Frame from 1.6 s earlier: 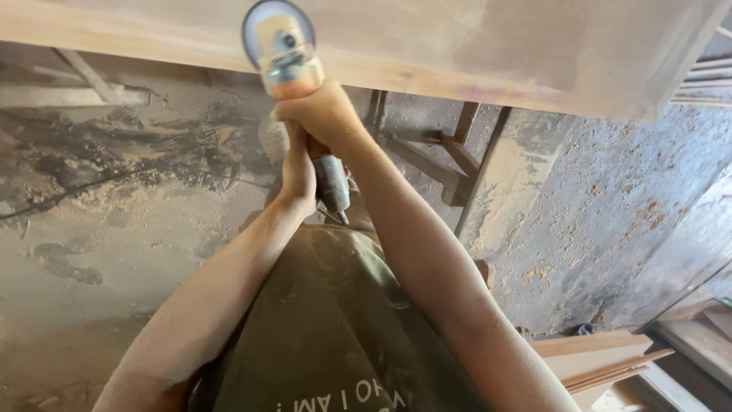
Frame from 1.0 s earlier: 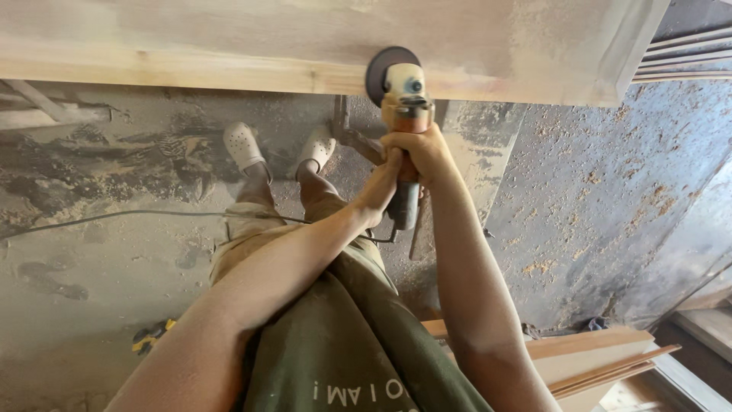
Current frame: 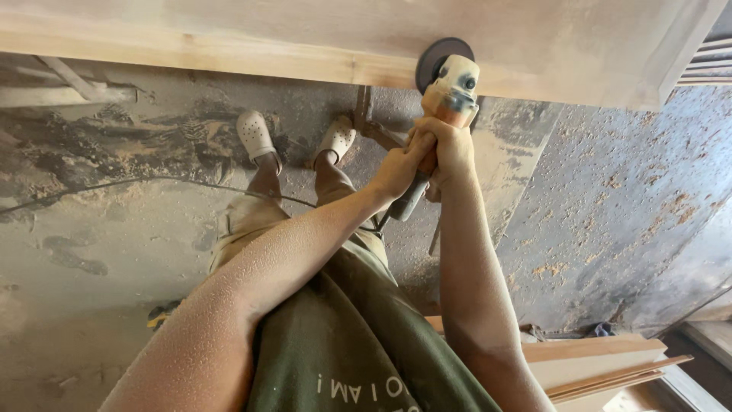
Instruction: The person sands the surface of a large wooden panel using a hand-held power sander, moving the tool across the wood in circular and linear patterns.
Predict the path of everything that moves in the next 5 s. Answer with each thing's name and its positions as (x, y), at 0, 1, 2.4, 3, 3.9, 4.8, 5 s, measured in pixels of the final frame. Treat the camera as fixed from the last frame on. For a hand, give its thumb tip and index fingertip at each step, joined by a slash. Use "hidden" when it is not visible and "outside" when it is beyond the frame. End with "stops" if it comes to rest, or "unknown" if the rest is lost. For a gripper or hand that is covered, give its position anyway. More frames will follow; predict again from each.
orange angle grinder with sanding disc: (444, 119) (306, 91) (288, 88) (201, 81) (451, 116) (352, 85) (329, 82)
left hand: (427, 138)/(430, 167) (287, 118)/(329, 142) (275, 110)/(309, 151) (182, 111)/(244, 141) (440, 136)/(443, 170) (342, 109)/(372, 138) (320, 110)/(352, 131)
right hand: (423, 124)/(422, 123) (280, 111)/(291, 104) (257, 99)/(263, 94) (171, 103)/(184, 88) (426, 120)/(429, 114) (322, 99)/(326, 85) (297, 99)/(302, 87)

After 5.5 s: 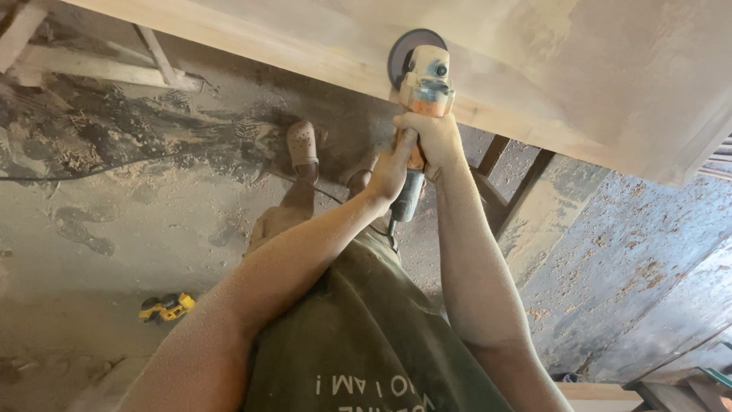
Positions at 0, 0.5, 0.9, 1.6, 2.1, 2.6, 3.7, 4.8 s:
orange angle grinder with sanding disc: (426, 110) (371, 93) (319, 94) (509, 172) (572, 172) (537, 160) (401, 107) (436, 134)
left hand: (412, 131)/(425, 159) (358, 120)/(385, 150) (311, 122)/(348, 137) (489, 187)/(497, 217) (564, 181)/(551, 205) (522, 172)/(515, 202) (382, 127)/(411, 154) (416, 151)/(426, 182)
right hand: (400, 119)/(404, 110) (345, 110)/(353, 104) (302, 115)/(310, 110) (492, 183)/(494, 172) (560, 171)/(558, 172) (524, 162)/(523, 155) (377, 120)/(382, 111) (415, 143)/(419, 138)

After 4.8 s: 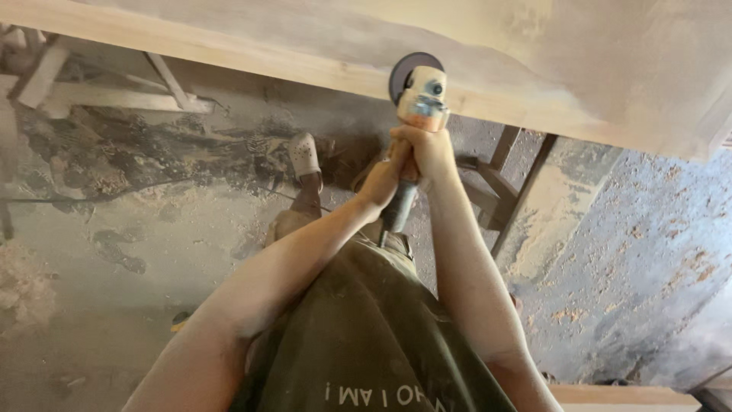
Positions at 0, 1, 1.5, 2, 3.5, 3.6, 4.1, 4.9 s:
orange angle grinder with sanding disc: (420, 124) (355, 121) (492, 150) (500, 133) (330, 111) (346, 116) (522, 157) (642, 160)
left hand: (401, 142)/(417, 173) (345, 147)/(377, 151) (474, 164)/(484, 190) (485, 149)/(487, 184) (318, 136)/(355, 143) (332, 139)/(365, 143) (510, 170)/(517, 172) (639, 171)/(612, 180)
right hand: (398, 134)/(403, 129) (342, 143)/(349, 137) (473, 158)/(477, 151) (484, 138)/(486, 134) (305, 126)/(319, 126) (324, 115)/(334, 126) (546, 144)/(515, 159) (697, 142)/(642, 150)

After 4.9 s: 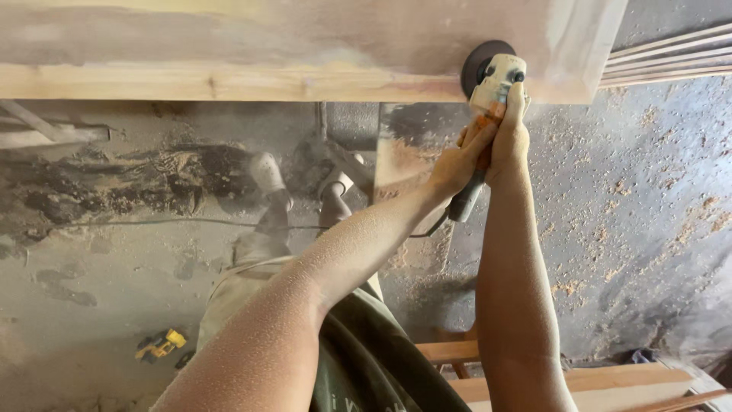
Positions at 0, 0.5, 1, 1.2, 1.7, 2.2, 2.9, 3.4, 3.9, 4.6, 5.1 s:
orange angle grinder with sanding disc: (487, 118) (425, 109) (365, 103) (343, 105) (271, 108) (371, 136) (426, 124) (308, 126) (360, 134) (325, 125) (246, 123)
left hand: (487, 131)/(483, 146) (425, 124)/(436, 144) (364, 118)/(385, 154) (341, 121)/(367, 153) (264, 128)/(301, 136) (365, 150)/(393, 164) (422, 140)/(427, 154) (300, 141)/(335, 151) (350, 151)/(378, 152) (322, 145)/(351, 163) (242, 139)/(287, 162)
right hand: (520, 85)/(477, 106) (444, 71)/(413, 95) (372, 61)/(352, 90) (343, 68)/(334, 94) (242, 80)/(259, 103) (368, 114)/(366, 143) (440, 97)/(419, 113) (293, 101)/(295, 125) (356, 116)/(349, 139) (317, 100)/(312, 130) (226, 93)/(236, 122)

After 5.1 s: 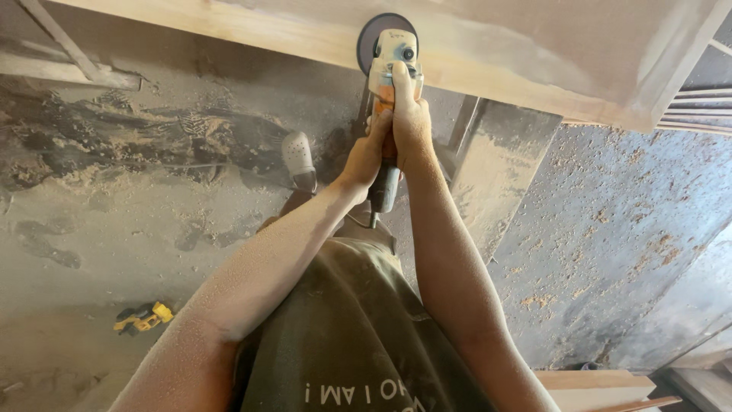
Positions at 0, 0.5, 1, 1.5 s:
orange angle grinder with sanding disc: (392, 98) (334, 87) (412, 105) (348, 99)
left hand: (384, 113)/(407, 142) (325, 104)/(355, 126) (401, 121)/(423, 146) (343, 113)/(369, 144)
right hand: (402, 67)/(378, 96) (329, 56)/(329, 90) (423, 75)/(398, 101) (350, 64)/(333, 95)

